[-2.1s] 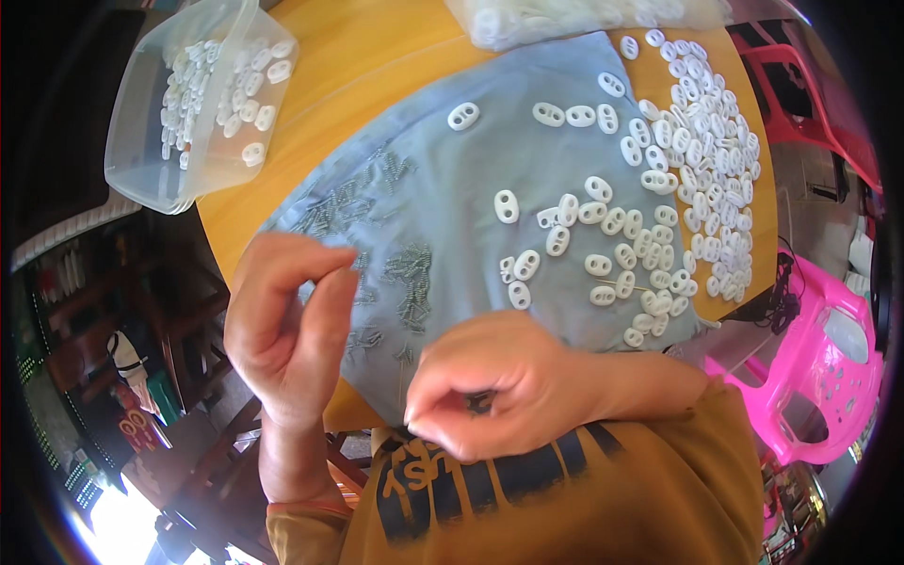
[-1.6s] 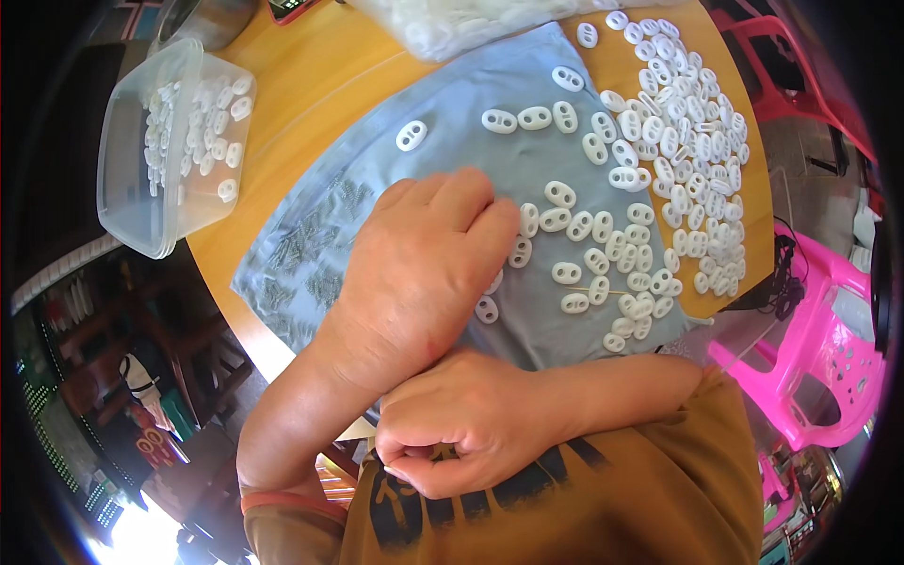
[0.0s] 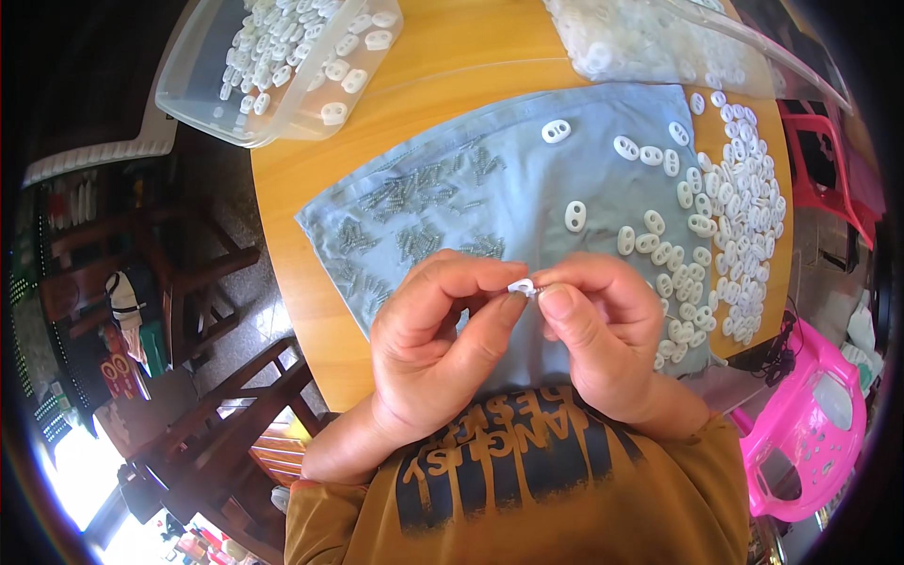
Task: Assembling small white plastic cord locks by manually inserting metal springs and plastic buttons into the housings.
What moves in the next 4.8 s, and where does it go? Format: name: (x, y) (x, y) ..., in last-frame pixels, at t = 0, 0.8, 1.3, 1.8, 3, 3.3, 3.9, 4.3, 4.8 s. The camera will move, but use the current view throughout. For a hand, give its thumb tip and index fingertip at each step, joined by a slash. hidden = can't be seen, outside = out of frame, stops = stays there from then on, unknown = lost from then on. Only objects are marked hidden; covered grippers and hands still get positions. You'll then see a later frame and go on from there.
white oval cord lock housing: (555, 131) (555, 131) (555, 131) (555, 131) (548, 156) (545, 211) (488, 264) (482, 265) (480, 274)
white plastic cord lock button: (521, 287) (520, 294) (516, 296) (469, 279) (464, 283) (462, 285) (465, 295) stops
small metal spring: (538, 290) (535, 297) (514, 287) (493, 277) (485, 279) (485, 278) (487, 286) (481, 285) (478, 287)
left hand: (510, 310)/(513, 272) (510, 316)/(509, 281) (502, 311)/(506, 289) (464, 297)/(465, 264) (458, 294)/(461, 269) (456, 292)/(455, 257) (463, 306)/(457, 275) stops
right hand: (555, 301)/(543, 287) (550, 308)/(536, 291) (531, 307)/(522, 302) (577, 322)/(578, 269) (566, 163)/(569, 152) (566, 200)/(536, 179) (511, 263)/(491, 231) (504, 269)/(491, 232) (498, 286)/(489, 257)

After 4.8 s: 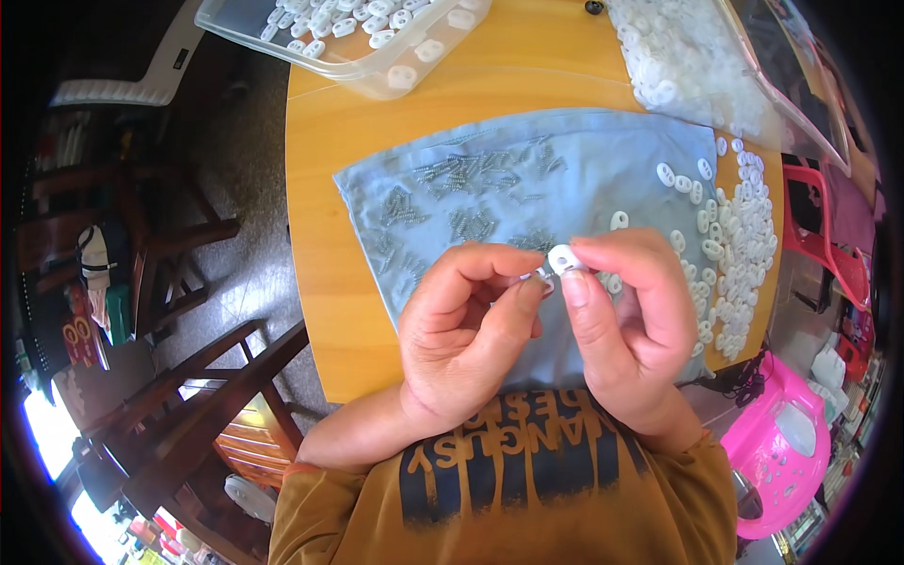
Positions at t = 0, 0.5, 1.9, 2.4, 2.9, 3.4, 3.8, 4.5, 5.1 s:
white oval cord lock housing: (565, 261) (559, 259) (563, 270) (563, 281) (568, 289) (563, 295) (562, 296) (561, 289) (572, 279)
white plastic cord lock button: (537, 281) (543, 278) (556, 290) (559, 298) (568, 306) (561, 310) hidden hidden hidden
left hand: (530, 293)/(529, 263) (534, 303)/(531, 230) (536, 314)/(543, 231) (539, 324)/(549, 251) (543, 335)/(547, 252) (542, 332)/(550, 262) (542, 328)/(553, 270) (538, 316)/(551, 261) (537, 301)/(554, 248)
right hand: (575, 276)/(580, 246) (573, 275)/(575, 244) (561, 304)/(564, 241) (561, 313)/(561, 249) (574, 328)/(565, 252) (570, 317)/(560, 264) (566, 313)/(560, 275) (571, 303)/(563, 263) (566, 303)/(575, 257)

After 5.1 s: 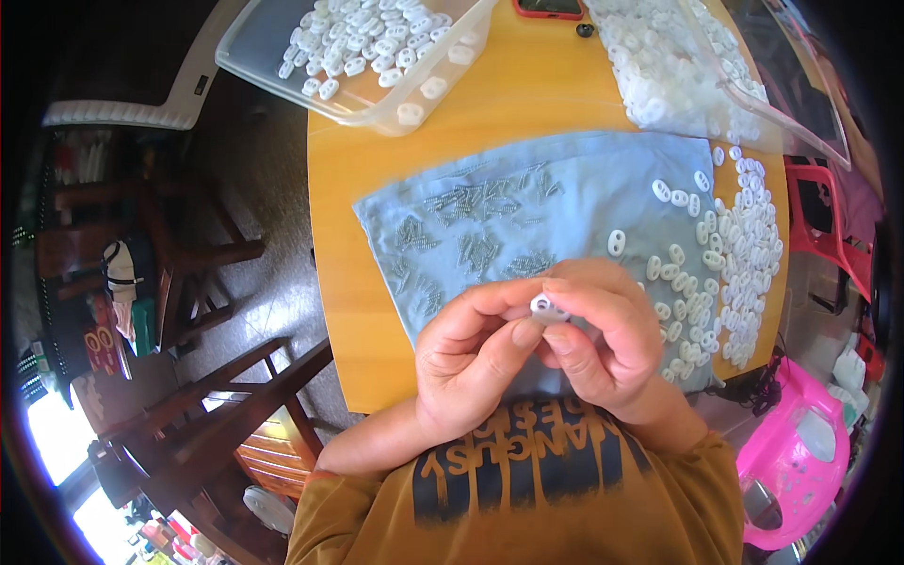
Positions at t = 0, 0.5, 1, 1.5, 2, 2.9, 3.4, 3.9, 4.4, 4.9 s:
white oval cord lock housing: (549, 308) (283, 43) hidden hidden hidden hidden hidden hidden hidden hidden
bunch of white cord lock housings: (681, 284) (681, 284) (681, 284) (681, 284) (681, 284) (681, 284) (681, 284) (681, 284) (684, 303) (665, 289)
left hand: (523, 327)/(536, 279) (275, 67)/(295, 40) (613, 453)/(659, 385) outside/(727, 549) unknown
right hand: (548, 328)/(552, 288) (521, 369)/(514, 345) (472, 442)/(476, 426) (465, 436)/(468, 425) (465, 431)/(465, 421) (470, 426)/(471, 417) (476, 421)/(463, 422) (472, 401)/(452, 397) (464, 404)/(438, 389) (468, 433)/(457, 417)

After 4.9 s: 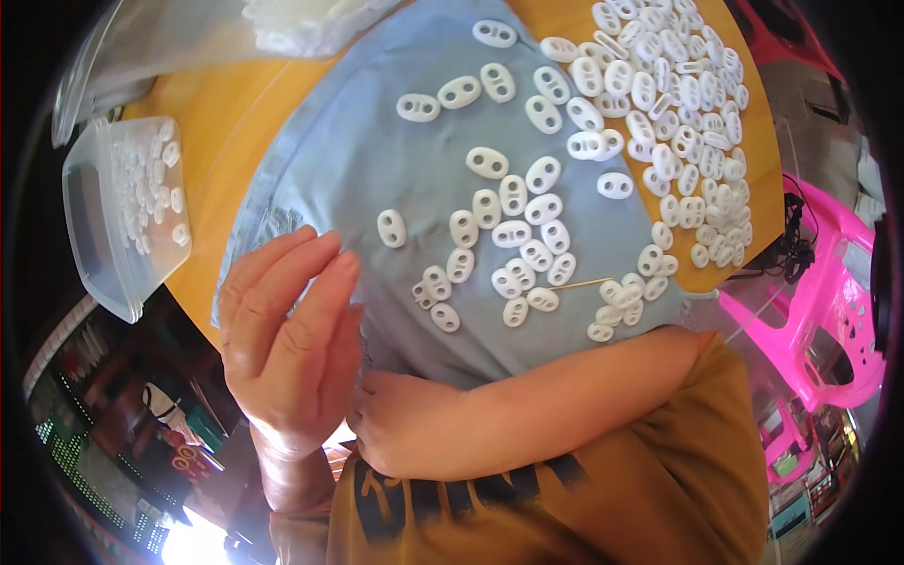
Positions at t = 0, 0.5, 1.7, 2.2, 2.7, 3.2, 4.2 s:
white plastic cord lock button: (422, 294) (422, 294) (280, 359) (275, 372) (278, 372) (281, 373) (317, 398)
left hand: (350, 313)/(361, 271) (374, 329)/(392, 296) (282, 371)/(254, 356) (275, 383)/(257, 358) (280, 383)/(264, 361) (283, 386)/(267, 364) (318, 412)/(302, 392)
right hand: (388, 457)/(381, 441) (389, 446)/(386, 433) (396, 421)/(380, 409) (379, 380)/(348, 381) (379, 353)/(350, 363) (372, 367)/(359, 371) (333, 410)/(311, 410)

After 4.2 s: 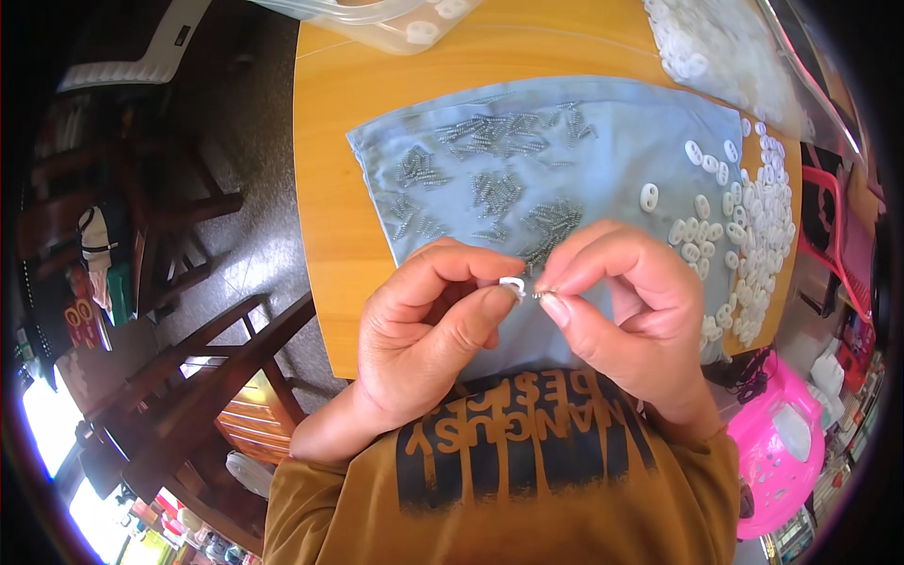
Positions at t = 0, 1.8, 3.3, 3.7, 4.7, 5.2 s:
white oval cord lock housing: (648, 198) (648, 198) (625, 259) (612, 268) (597, 286) (572, 288)
white plastic cord lock button: (511, 287) (517, 294) (525, 279) (542, 285) (549, 285) (553, 286)
small metal spring: (533, 295) hidden (542, 283) (563, 289) hidden hidden
left hand: (503, 304)/(513, 270) (507, 308)/(520, 283) (507, 286)/(516, 250) (525, 293)/(533, 257) unknown
right hand: (556, 302)/(562, 286) (550, 309)/(544, 301) (634, 261)/(618, 233) (626, 263)/(588, 241) (609, 289)/(589, 256) (580, 292)/(572, 260)

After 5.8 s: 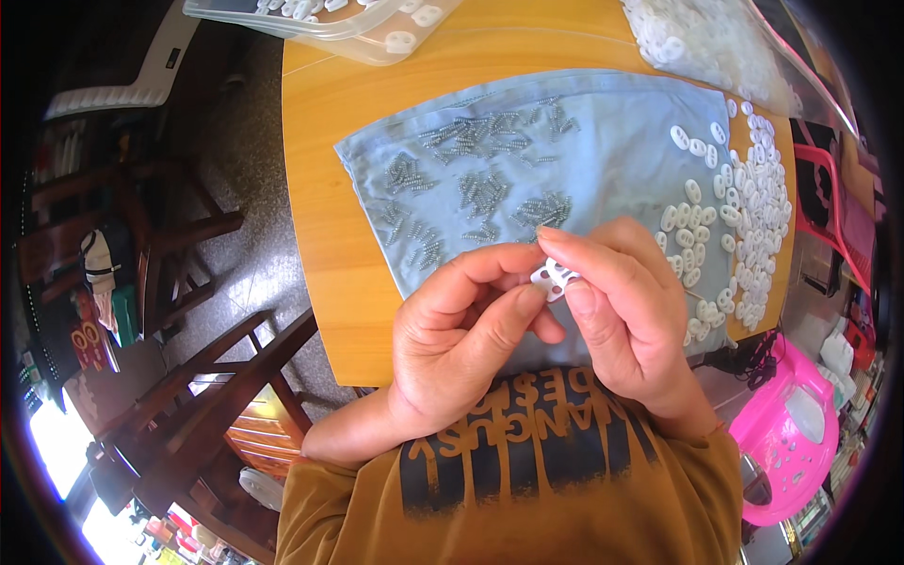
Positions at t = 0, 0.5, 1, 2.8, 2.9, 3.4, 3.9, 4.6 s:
white oval cord lock housing: (561, 271) (561, 275) (566, 281) (580, 321) (579, 319) (585, 312) (500, 129) outside
left hand: (529, 304)/(538, 250) (532, 305)/(535, 249) (536, 320)/(544, 248) (557, 343)/(557, 297) (560, 346)/(563, 303) (559, 338)/(564, 296) (476, 169)/(458, 105) outside
right hand: (576, 284)/(549, 237) (568, 299)/(564, 256) (560, 317)/(561, 259) (590, 342)/(575, 293) (588, 340)/(574, 293) (584, 337)/(574, 288) (612, 350)/(628, 291) unknown

